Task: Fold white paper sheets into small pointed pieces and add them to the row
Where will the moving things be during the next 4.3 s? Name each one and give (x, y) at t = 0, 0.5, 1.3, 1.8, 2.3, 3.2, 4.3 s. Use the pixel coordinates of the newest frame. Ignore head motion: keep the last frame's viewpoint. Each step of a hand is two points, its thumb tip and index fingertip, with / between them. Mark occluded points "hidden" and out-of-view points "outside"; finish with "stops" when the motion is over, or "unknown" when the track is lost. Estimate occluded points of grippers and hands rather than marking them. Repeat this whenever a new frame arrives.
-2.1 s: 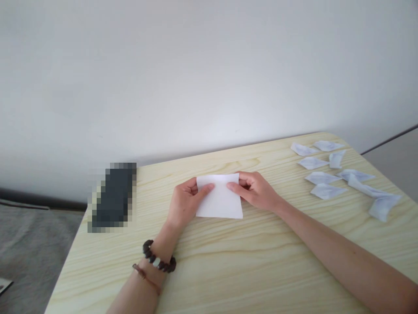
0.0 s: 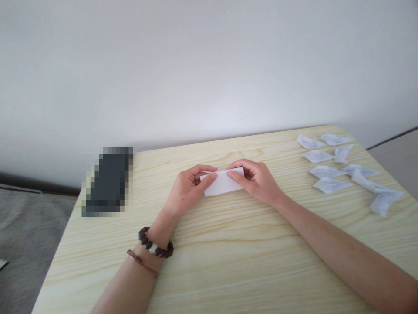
white paper sheet: (222, 181) (222, 184) (221, 183) (221, 183) (221, 184) (224, 191) (225, 185)
left hand: (218, 174)/(217, 173) (218, 176)/(218, 176) (217, 174)/(218, 175) (217, 175)/(217, 175) (218, 176)/(217, 177) (217, 182)/(219, 183) (206, 177)/(209, 177)
right hand: (228, 174)/(228, 174) (229, 174)/(228, 176) (229, 175)/(227, 176) (228, 175)/(226, 175) (229, 175)/(227, 178) (230, 183)/(230, 187) (230, 179)/(228, 184)

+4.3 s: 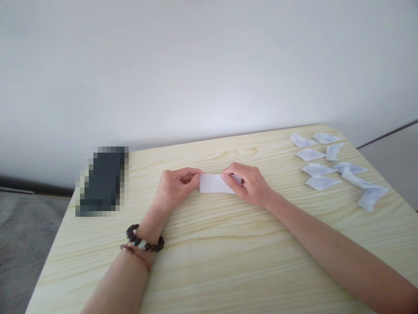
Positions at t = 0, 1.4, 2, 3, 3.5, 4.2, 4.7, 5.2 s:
white paper sheet: (220, 183) (223, 188) (216, 183) (212, 183) (211, 179) stops
left hand: (201, 176)/(204, 176) (205, 187)/(203, 197) (213, 180)/(210, 189) (209, 181)/(208, 187) (207, 178)/(211, 172) (203, 177)/(211, 169) (202, 177)/(214, 170) (211, 174)/(210, 170)
right hand: (225, 178)/(223, 182) (229, 174)/(231, 182) (222, 175)/(223, 173) (220, 177)/(227, 182) (224, 177)/(213, 173) (221, 180)/(210, 176) (221, 179)/(211, 176) (226, 179)/(218, 179)

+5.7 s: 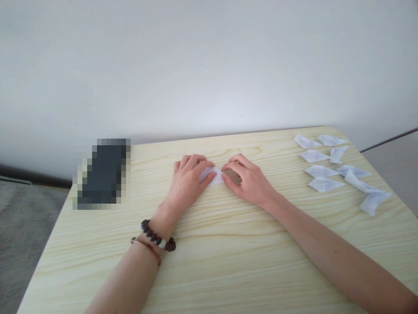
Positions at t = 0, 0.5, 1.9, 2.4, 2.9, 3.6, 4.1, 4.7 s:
white paper sheet: (211, 176) (211, 185) (209, 193) (208, 198) (216, 189) (217, 181) (218, 167) (217, 165)
left hand: (214, 174)/(214, 167) (217, 174)/(217, 177) (217, 181)/(217, 184) (212, 182)/(212, 188) (209, 182)/(216, 175) (209, 176)/(214, 172) (212, 178)/(215, 168) (214, 181)/(217, 171)
right hand: (225, 175)/(222, 172) (223, 179)/(225, 183) (223, 182)/(225, 187) (227, 183)/(230, 190) (233, 175)/(238, 183) (232, 168)/(226, 157) (224, 177)/(218, 175) (221, 179)/(220, 180)

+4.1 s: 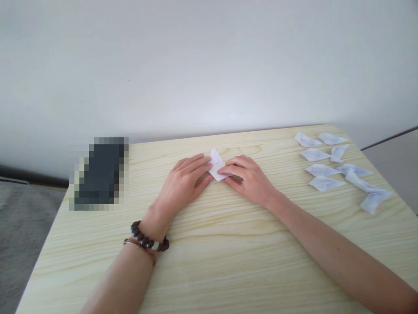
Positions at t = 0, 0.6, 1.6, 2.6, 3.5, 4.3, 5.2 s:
left hand: (211, 178)/(215, 168) (214, 180)/(217, 170) (211, 176)/(217, 171) (213, 178)/(220, 175) (214, 180)/(221, 178) (219, 182)/(220, 179) (219, 189)/(217, 186)
right hand: (223, 177)/(218, 174) (220, 179)/(220, 179) (227, 168)/(225, 171) (226, 168)/(229, 171) (226, 168)/(230, 171) (227, 172)/(227, 168) (235, 170)/(230, 169)

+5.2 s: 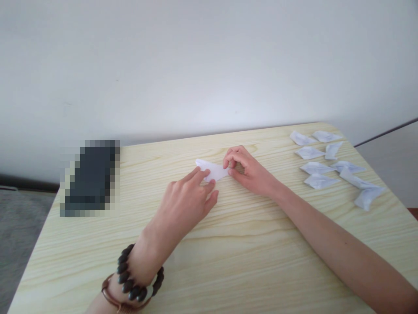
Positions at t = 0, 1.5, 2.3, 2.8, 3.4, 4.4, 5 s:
left hand: (214, 190)/(213, 187) (214, 188)/(213, 187) (214, 182)/(217, 180) (209, 176)/(206, 161) (208, 178)/(205, 167) stops
right hand: (231, 170)/(225, 170) (235, 169)/(223, 165) (220, 174)/(217, 163) (220, 174)/(214, 163) (224, 169)/(219, 164) (232, 165)/(227, 162) (230, 164)/(227, 164)

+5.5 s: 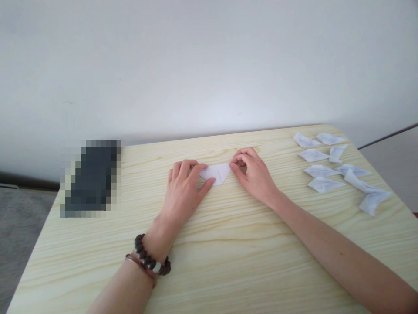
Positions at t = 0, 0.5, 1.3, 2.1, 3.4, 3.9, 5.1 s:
white paper sheet: (216, 173) (216, 172) (216, 174) (217, 183) (219, 186) (218, 186) (221, 184)
left hand: (211, 179)/(207, 168) (208, 179)/(209, 167) (209, 179)/(211, 168) (209, 177)/(213, 174) (210, 182)/(214, 181) (208, 188)/(213, 183) (211, 200)/(215, 183)
right hand: (233, 164)/(232, 166) (232, 165)/(230, 169) (233, 165)/(230, 168) (224, 175)/(222, 176) (228, 181)/(220, 181) (228, 184)/(221, 182) (239, 183)/(233, 185)

